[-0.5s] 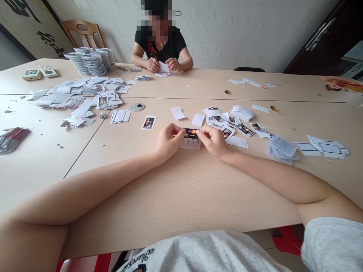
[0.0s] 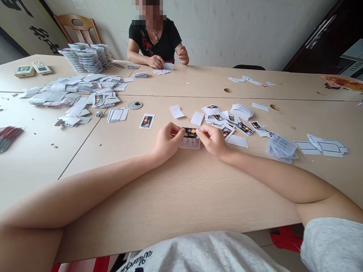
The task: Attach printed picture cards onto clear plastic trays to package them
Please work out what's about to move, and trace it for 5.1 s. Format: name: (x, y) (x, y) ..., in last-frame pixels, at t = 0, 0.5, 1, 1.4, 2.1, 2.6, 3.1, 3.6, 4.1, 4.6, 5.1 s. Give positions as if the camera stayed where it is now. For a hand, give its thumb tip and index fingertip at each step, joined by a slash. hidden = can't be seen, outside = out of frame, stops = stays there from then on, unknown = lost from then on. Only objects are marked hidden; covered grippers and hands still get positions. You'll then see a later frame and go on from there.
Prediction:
left hand: (185, 130)/(181, 134) (185, 130)/(180, 135) (185, 131)/(181, 135) (185, 131)/(181, 135) (185, 131)/(180, 135) (185, 131)/(181, 135) (185, 131)/(181, 134) (185, 132)/(181, 135) (185, 130)/(180, 133) (184, 128)/(180, 125) (189, 129)/(190, 133)
right hand: (197, 131)/(205, 139) (197, 131)/(205, 140) (198, 132)/(205, 140) (197, 132)/(206, 140) (197, 132)/(205, 140) (197, 132)/(205, 140) (197, 132)/(206, 140) (197, 132)/(208, 141) (198, 131)/(210, 141) (199, 129)/(212, 139) (196, 131)/(203, 136)

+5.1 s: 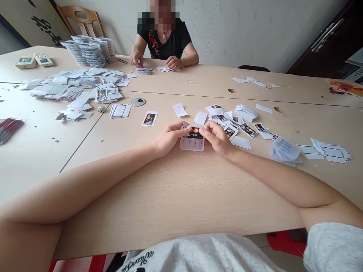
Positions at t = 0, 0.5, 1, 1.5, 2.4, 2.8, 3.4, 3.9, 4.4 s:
left hand: (193, 127)/(193, 132) (195, 128)/(196, 137) (196, 128)/(197, 138) (193, 129)/(196, 135) (191, 123)/(189, 139) (194, 132)/(188, 141) (196, 133)/(191, 141) (197, 138)/(197, 137) (191, 135)/(196, 133)
right hand: (200, 130)/(207, 135) (201, 129)/(206, 142) (200, 127)/(200, 139) (196, 136)/(191, 128) (195, 143)/(192, 141) (197, 137)/(192, 142) (200, 130)/(197, 143) (195, 139)/(191, 133) (198, 133)/(196, 129)

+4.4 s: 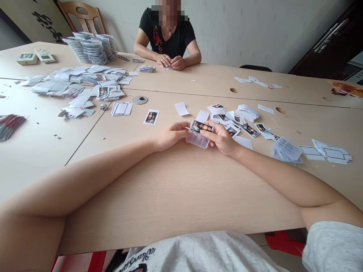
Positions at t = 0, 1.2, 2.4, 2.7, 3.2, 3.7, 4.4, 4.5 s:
clear plastic tray: (199, 136) (198, 138) (177, 92) stops
black printed picture card: (202, 127) (202, 130) (177, 91) stops
left hand: (193, 134)/(198, 132) (195, 131)/(195, 136) stops
right hand: (200, 132)/(197, 128) (198, 136)/(195, 131) (198, 136)/(192, 135) (197, 137)/(193, 136) (197, 139)/(193, 140) (196, 139)/(193, 140) (196, 142)/(193, 143) (202, 151)/(196, 149)

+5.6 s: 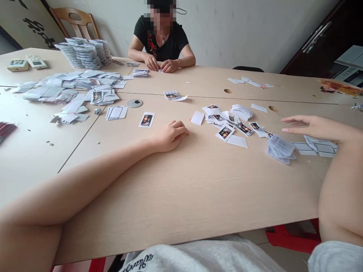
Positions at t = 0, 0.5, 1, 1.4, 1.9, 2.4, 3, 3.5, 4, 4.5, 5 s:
clear plastic tray: (281, 145) (283, 144) (219, 156) (179, 163) (174, 168) (194, 163) (196, 160) (191, 151) (185, 148) stops
left hand: (183, 136)/(189, 136) (182, 135)/(189, 134) (184, 136)/(189, 135) (184, 136)/(189, 135) (184, 136)/(189, 136) (183, 137)/(189, 136) (149, 104)/(151, 102) (112, 96)/(109, 89) (154, 114)/(156, 116) stops
right hand: (282, 131)/(280, 125) (271, 143)/(269, 129) unknown

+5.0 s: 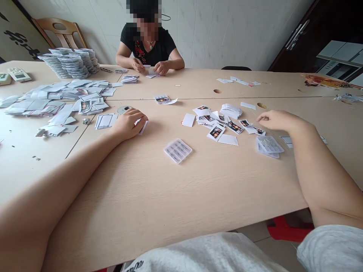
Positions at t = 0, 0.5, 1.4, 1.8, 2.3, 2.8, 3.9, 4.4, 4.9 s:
picture card with white backing: (259, 131) (259, 129) (247, 102) (183, 117) (179, 125) (176, 122) (170, 130) stops
picture card with white backing: (246, 124) (246, 124) (233, 103) (174, 117) (174, 127) (159, 118) hidden hidden hidden
left hand: (145, 120)/(148, 122) (145, 120)/(148, 122) (144, 115)/(145, 112) (169, 116)/(170, 108) (170, 123)/(170, 122) (156, 116)/(154, 111) (170, 122)/(169, 120) (170, 122)/(170, 122) (167, 120)/(167, 122)

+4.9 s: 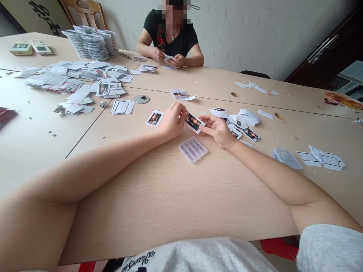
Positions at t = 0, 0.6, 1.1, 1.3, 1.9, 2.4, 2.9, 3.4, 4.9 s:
left hand: (185, 114)/(185, 116) (194, 124)/(195, 114) (197, 127)/(195, 122) (195, 125)/(196, 122) (192, 124)/(193, 126) (190, 124)/(192, 125) (189, 123)/(189, 125) (188, 122)/(188, 124) (188, 115)/(186, 117)
right hand: (200, 128)/(198, 119) (200, 126)/(199, 118) (199, 127)/(199, 122) (199, 126)/(199, 125) (200, 124)/(202, 126) (200, 124)/(203, 127) (201, 124)/(203, 126) (202, 124)/(205, 127) (207, 121)/(212, 122)

